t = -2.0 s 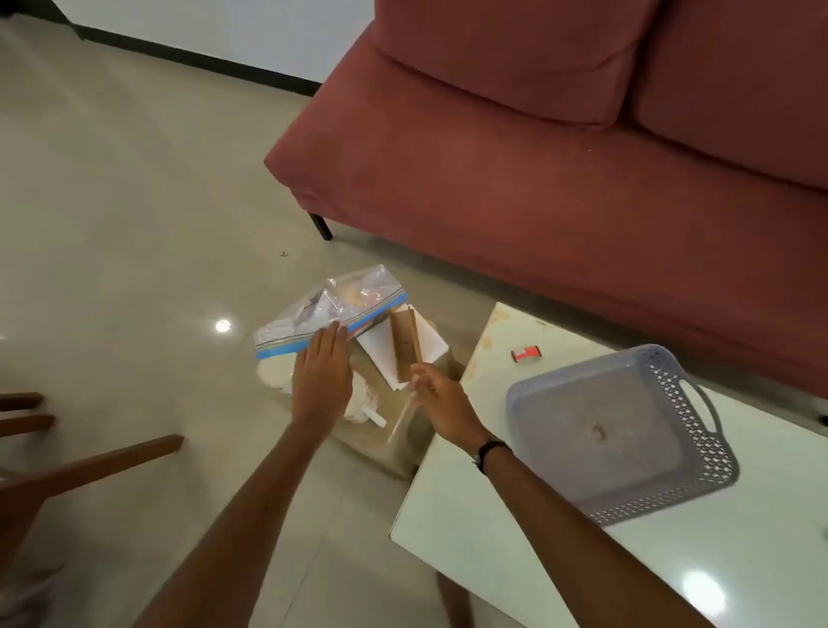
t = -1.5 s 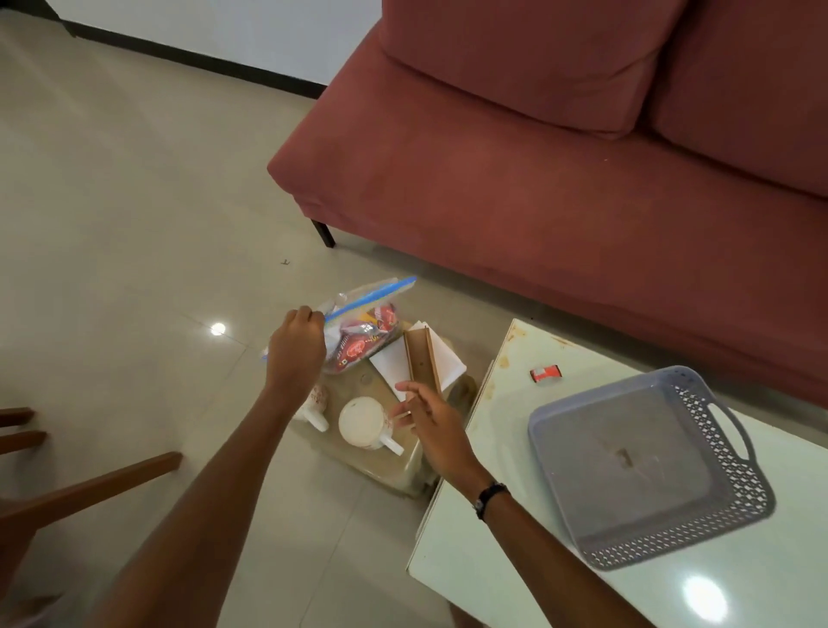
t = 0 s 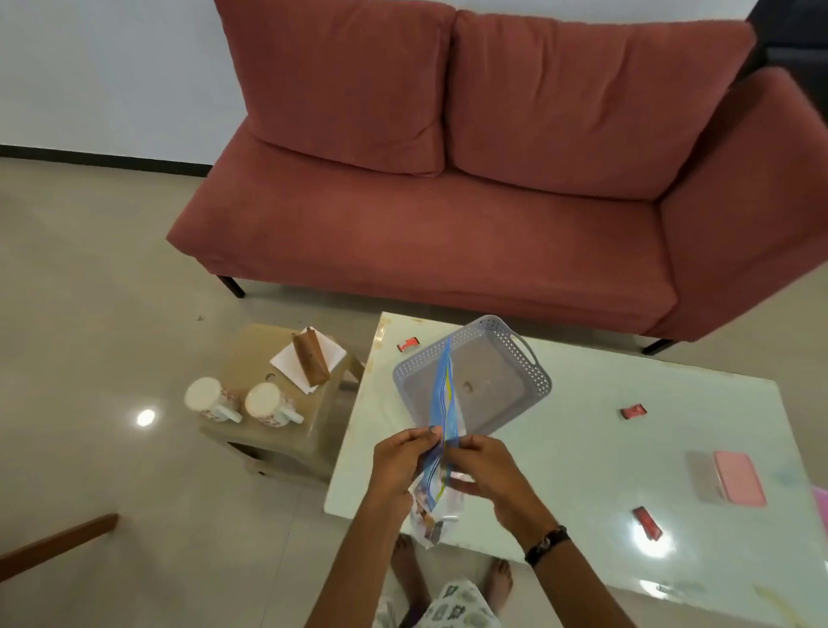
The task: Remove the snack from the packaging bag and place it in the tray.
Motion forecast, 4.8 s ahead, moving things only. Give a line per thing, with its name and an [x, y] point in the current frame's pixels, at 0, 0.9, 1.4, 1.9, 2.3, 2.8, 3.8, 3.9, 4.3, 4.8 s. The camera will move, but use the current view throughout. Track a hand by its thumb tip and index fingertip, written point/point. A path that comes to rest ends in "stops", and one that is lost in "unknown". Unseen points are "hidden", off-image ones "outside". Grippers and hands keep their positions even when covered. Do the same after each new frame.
clear zip bag with blue seal: [440, 447] [487, 471] [472, 480] [493, 500] [497, 478] [490, 483] [534, 503] [535, 502] [511, 477] [511, 386]
left hand: [442, 437]/[442, 436] [478, 501]/[478, 506] [455, 501]/[447, 483] [489, 419]/[482, 431] [454, 410]/[454, 422] [447, 414]/[449, 436] [482, 430]/[484, 437] [484, 431]/[488, 442] [463, 419]/[466, 425] [451, 334]/[461, 348]
right hand: [442, 455]/[442, 456] [495, 480]/[504, 470] [489, 455]/[500, 472] [498, 418]/[507, 431] [534, 399]/[535, 408] [476, 454]/[468, 453] [476, 439]/[483, 428] [477, 434]/[488, 424] [482, 434]/[486, 442] [569, 315]/[564, 304]

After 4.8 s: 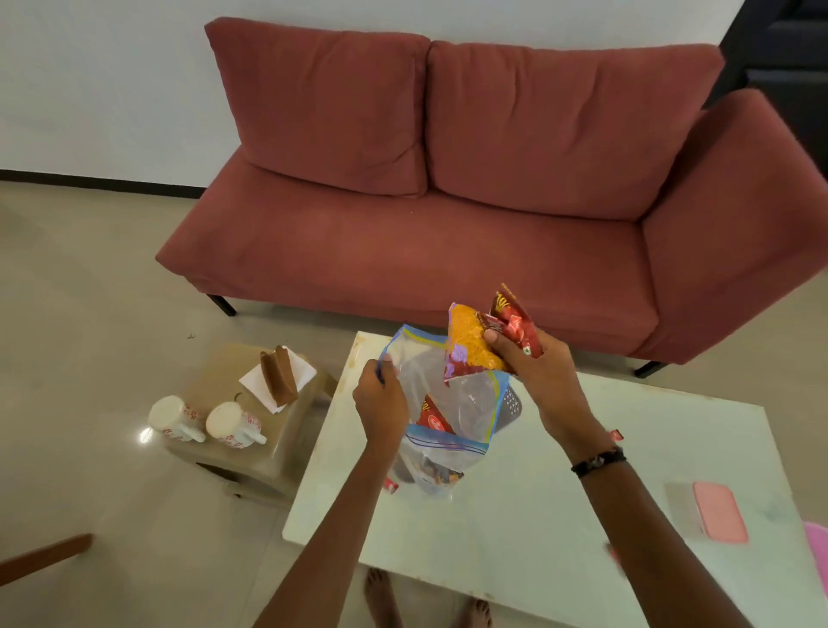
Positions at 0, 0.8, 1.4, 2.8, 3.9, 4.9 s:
clear zip bag with blue seal: [442, 408] [429, 375] [426, 385] [421, 383] [421, 403] [432, 394]
red and yellow snack packet: [489, 337] [468, 360] stops
red and yellow snack packet: [432, 418] [432, 418] [432, 418] [415, 396] [413, 394] [494, 379]
left hand: [382, 354]/[393, 369] [388, 350]/[394, 356] [392, 361]/[394, 362] [397, 386]/[394, 384] [393, 391]/[388, 387] [400, 384]/[396, 381]
right hand: [487, 336]/[488, 325] [474, 367]/[473, 360] [480, 341]/[481, 344] [414, 404]/[410, 402] [424, 389]/[422, 385] [506, 368]/[513, 373]

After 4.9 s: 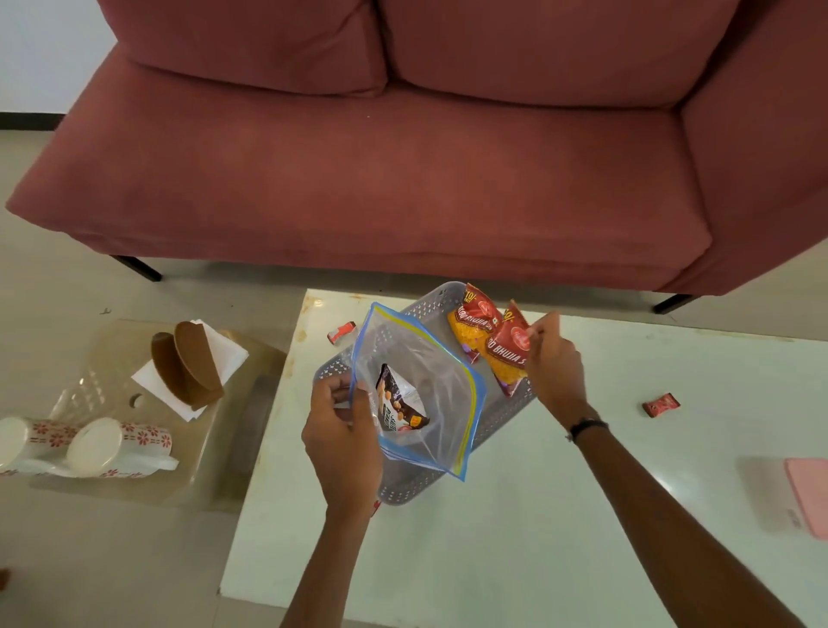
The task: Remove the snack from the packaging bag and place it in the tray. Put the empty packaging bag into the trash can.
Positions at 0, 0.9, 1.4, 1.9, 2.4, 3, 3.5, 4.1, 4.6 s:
clear zip bag with blue seal: [417, 391] [409, 401] [413, 400] [410, 409] [384, 398] [357, 403] [382, 398] [398, 393] [415, 359]
red and yellow snack packet: [510, 347] [502, 369] stops
salted peanuts packet: [400, 400] [400, 400] [392, 397] [400, 384] [396, 375] [486, 284] [463, 354] [465, 353] [456, 360]
left hand: [359, 380]/[352, 376] [374, 406]/[361, 398] [364, 427]/[358, 416] [363, 431]/[357, 419] [356, 413]/[349, 402] [307, 416]/[307, 408] [331, 419]/[333, 407] [349, 414]/[352, 403] [376, 388]/[381, 384]
right hand: [528, 330]/[538, 336] [510, 348]/[508, 347] [408, 406]/[412, 403] [412, 376]/[413, 373] [401, 390]/[399, 369] [519, 289]/[506, 269] [479, 348]/[460, 343] [480, 345]/[477, 329] [483, 451]/[504, 401]

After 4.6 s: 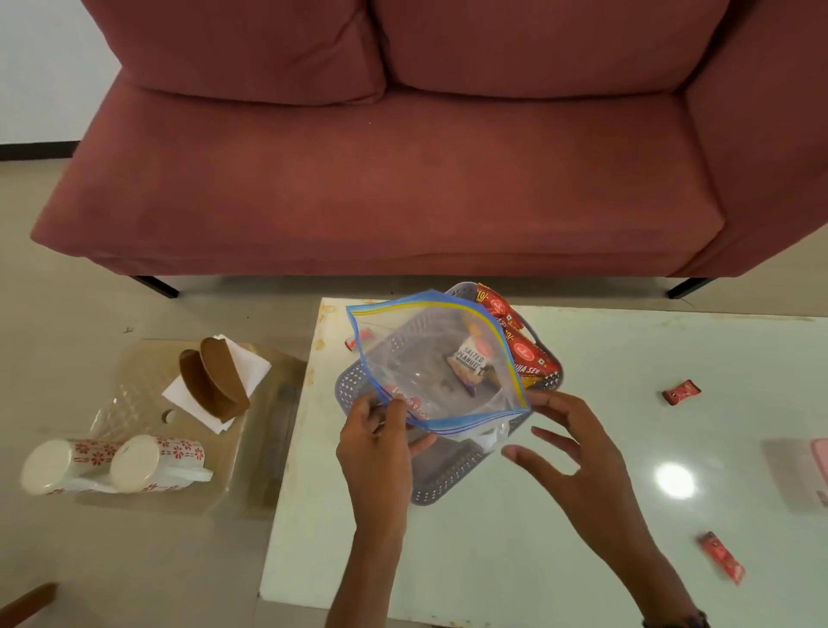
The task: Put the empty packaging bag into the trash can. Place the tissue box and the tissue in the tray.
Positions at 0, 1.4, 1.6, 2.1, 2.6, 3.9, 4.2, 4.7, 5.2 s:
clear zip bag with blue seal: [437, 365] [559, 567] [607, 523] outside outside outside outside outside hidden
left hand: [401, 395]/[406, 391] [411, 443]/[425, 455] [491, 456]/[489, 442] [721, 456]/[737, 470] outside outside outside [825, 519]/outside [462, 510]/[471, 498]
right hand: [509, 450]/[525, 400] [685, 454]/[670, 465] [749, 434]/[720, 439] outside outside outside outside outside [567, 469]/[550, 460]

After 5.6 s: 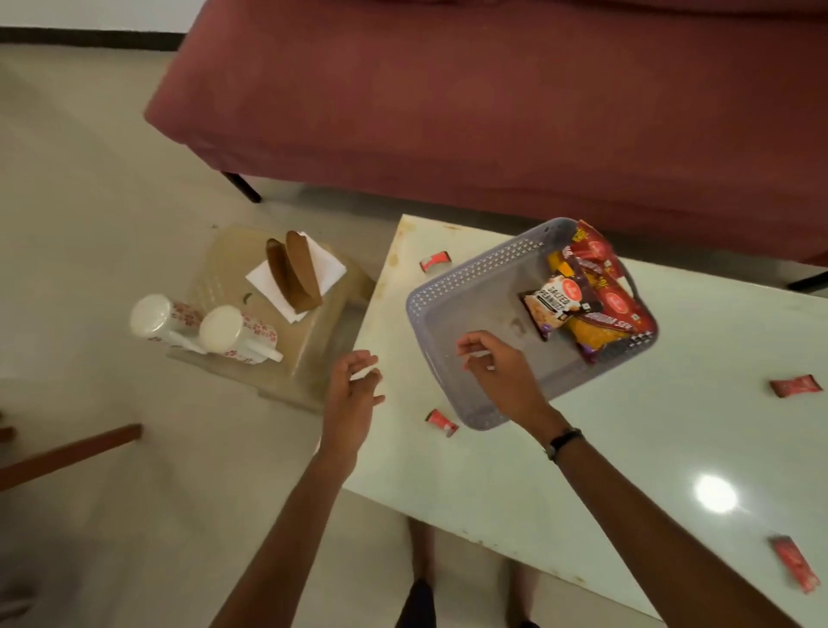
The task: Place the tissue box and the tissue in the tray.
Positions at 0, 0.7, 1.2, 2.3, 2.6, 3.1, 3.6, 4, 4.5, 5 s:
brown wooden tissue holder: [294, 272] [292, 263] [445, 296] [498, 304] [488, 303] stops
stack of white tissues: [296, 277] [296, 277] [296, 277] [296, 277] [296, 277] [296, 277] [301, 274] [288, 275] [374, 262] [455, 346]
left hand: [377, 371]/[373, 354] [278, 286]/[280, 262] [430, 343]/[441, 309] [509, 348]/[504, 318] [481, 332]/[487, 312] [318, 311]/[308, 279] [308, 312]/[309, 287] [306, 313]/[310, 288] [310, 248]/[342, 251] [466, 333]/[459, 326]
right hand: [471, 360]/[459, 348] [290, 296]/[288, 269] [439, 343]/[458, 305] [508, 351]/[516, 315] [530, 337]/[530, 320] [347, 275]/[349, 256] [315, 266]/[336, 251] [310, 273]/[304, 257] [380, 265]/[394, 254] [465, 363]/[469, 338]

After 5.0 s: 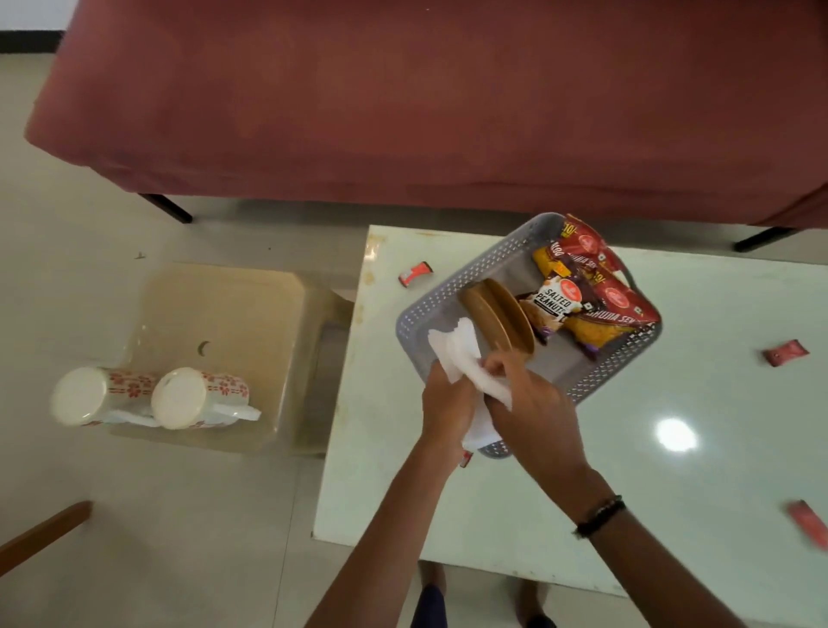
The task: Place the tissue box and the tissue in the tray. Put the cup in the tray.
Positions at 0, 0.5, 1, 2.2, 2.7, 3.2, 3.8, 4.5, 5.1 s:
stack of white tissues: [468, 375] [508, 300] [500, 304] [504, 312] stops
white mug with red flowers: [199, 399] [199, 399] [199, 399] [199, 399] [198, 396] [272, 394] [424, 338] [444, 338] [435, 339]
left hand: [483, 363]/[469, 352] [504, 315]/[500, 310] [502, 316]/[500, 320] [257, 396]/[258, 375] [215, 402]/[160, 379] [271, 384]/[246, 387] [441, 371]/[407, 321] [455, 362]/[427, 315] [364, 363]/[358, 337]
right hand: [486, 396]/[489, 370] [534, 306]/[534, 287] [519, 312]/[523, 307] [314, 394]/[303, 385] [248, 417]/[231, 409] [322, 389]/[320, 373] [458, 347]/[453, 366] [460, 374]/[452, 363] [408, 350]/[405, 342]

